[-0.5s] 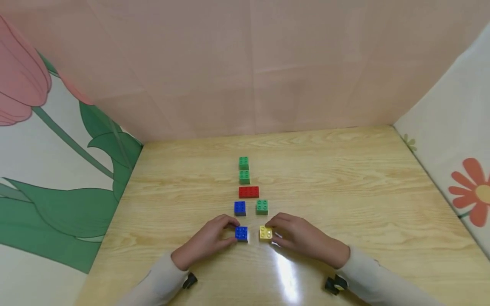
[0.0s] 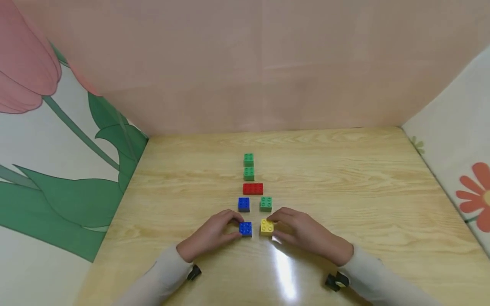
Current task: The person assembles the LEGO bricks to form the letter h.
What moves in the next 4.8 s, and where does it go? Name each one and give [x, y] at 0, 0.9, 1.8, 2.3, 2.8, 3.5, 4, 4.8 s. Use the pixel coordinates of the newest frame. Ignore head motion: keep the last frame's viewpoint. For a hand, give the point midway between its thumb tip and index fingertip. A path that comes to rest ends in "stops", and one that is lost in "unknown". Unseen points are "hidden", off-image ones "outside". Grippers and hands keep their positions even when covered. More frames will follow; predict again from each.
yellow square LEGO brick: [266, 227] [256, 220] [253, 222] stops
right hand: [279, 227] [268, 221] [266, 223] stops

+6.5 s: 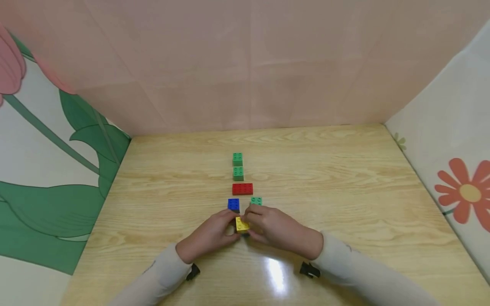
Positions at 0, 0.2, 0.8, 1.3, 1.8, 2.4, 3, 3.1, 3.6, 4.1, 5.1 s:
blue square LEGO brick: [243, 235] [243, 235] [243, 235] [243, 237] [234, 233] [223, 227] [213, 219] [211, 218] [207, 215] stops
yellow square LEGO brick: [242, 224] [242, 224] [242, 225] [243, 228] [233, 225] [220, 219] [210, 211] [209, 209] [203, 207] stops
left hand: [251, 227] [250, 228] [251, 227] [251, 229] [241, 226] [229, 221] [218, 214] [217, 213] [211, 210] [211, 211] [242, 203]
right hand: [253, 227] [254, 228] [254, 227] [256, 225] [260, 213] [263, 209] stops

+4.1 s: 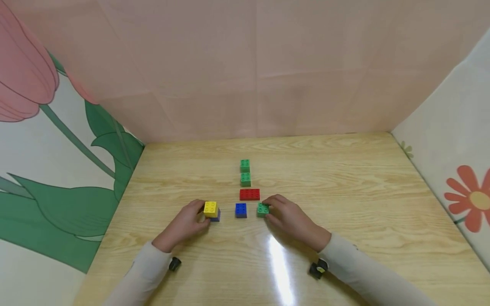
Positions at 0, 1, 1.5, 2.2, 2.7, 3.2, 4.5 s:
blue square LEGO brick: [241, 210] [241, 210] [241, 210] [241, 211] [244, 213] [247, 216] [255, 224]
left hand: [218, 214] [248, 206] [253, 206] [249, 211] [250, 211] [254, 215] [261, 219]

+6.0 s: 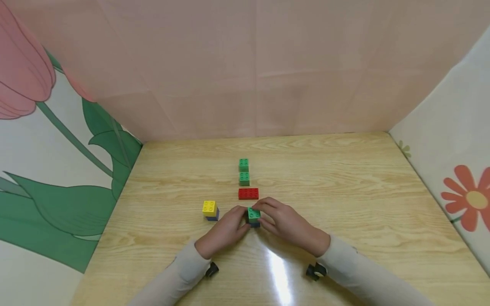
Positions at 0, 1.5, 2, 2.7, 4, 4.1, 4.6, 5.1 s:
left hand: [260, 218] [260, 218] [260, 218] [260, 214] [216, 202] [216, 203] [218, 205] [218, 207]
right hand: [264, 216] [263, 218] [263, 218] [262, 213] [267, 191] [266, 192] [264, 193] [264, 195]

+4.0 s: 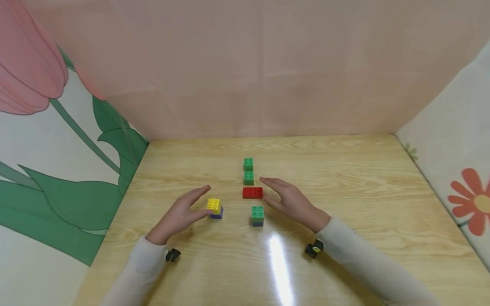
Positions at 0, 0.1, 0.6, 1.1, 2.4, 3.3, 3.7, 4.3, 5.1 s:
blue square LEGO brick: [217, 216] [217, 216] [217, 216] [217, 216] [225, 217] [233, 222] [236, 222] [239, 223] [240, 223]
yellow square LEGO brick: [214, 206] [214, 206] [214, 206] [215, 206] [223, 207] [232, 212] [234, 212] [238, 216] [239, 218]
red rectangular LEGO brick: [253, 193] [253, 193] [253, 193] [252, 193] [254, 191] [249, 198] [248, 200] [246, 206] [246, 207]
left hand: [220, 199] [221, 200] [222, 203] [222, 205] [231, 208] [240, 212] [242, 212] [245, 213] [247, 213]
right hand: [271, 190] [270, 191] [268, 192] [268, 195] [270, 194] [266, 201] [265, 203] [262, 208] [262, 211]

